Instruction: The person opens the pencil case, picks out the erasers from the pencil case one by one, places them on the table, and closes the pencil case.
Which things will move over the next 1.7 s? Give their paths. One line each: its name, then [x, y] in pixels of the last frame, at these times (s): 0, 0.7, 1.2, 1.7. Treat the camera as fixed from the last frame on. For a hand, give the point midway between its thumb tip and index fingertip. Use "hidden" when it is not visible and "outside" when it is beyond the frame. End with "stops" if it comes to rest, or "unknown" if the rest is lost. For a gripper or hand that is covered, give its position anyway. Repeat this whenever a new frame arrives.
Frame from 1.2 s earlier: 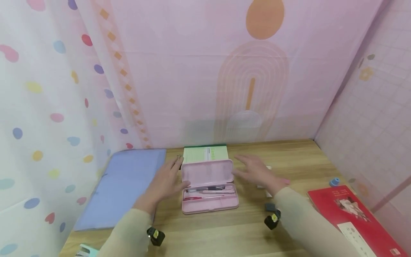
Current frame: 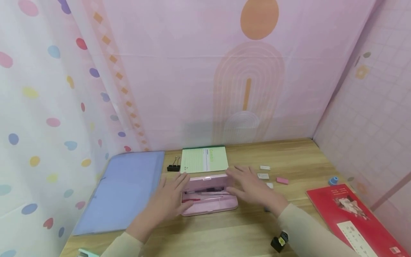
left hand: [183, 187] [190, 201] [196, 193] [196, 198]
right hand: [216, 179] [211, 191] [200, 189] [202, 195]

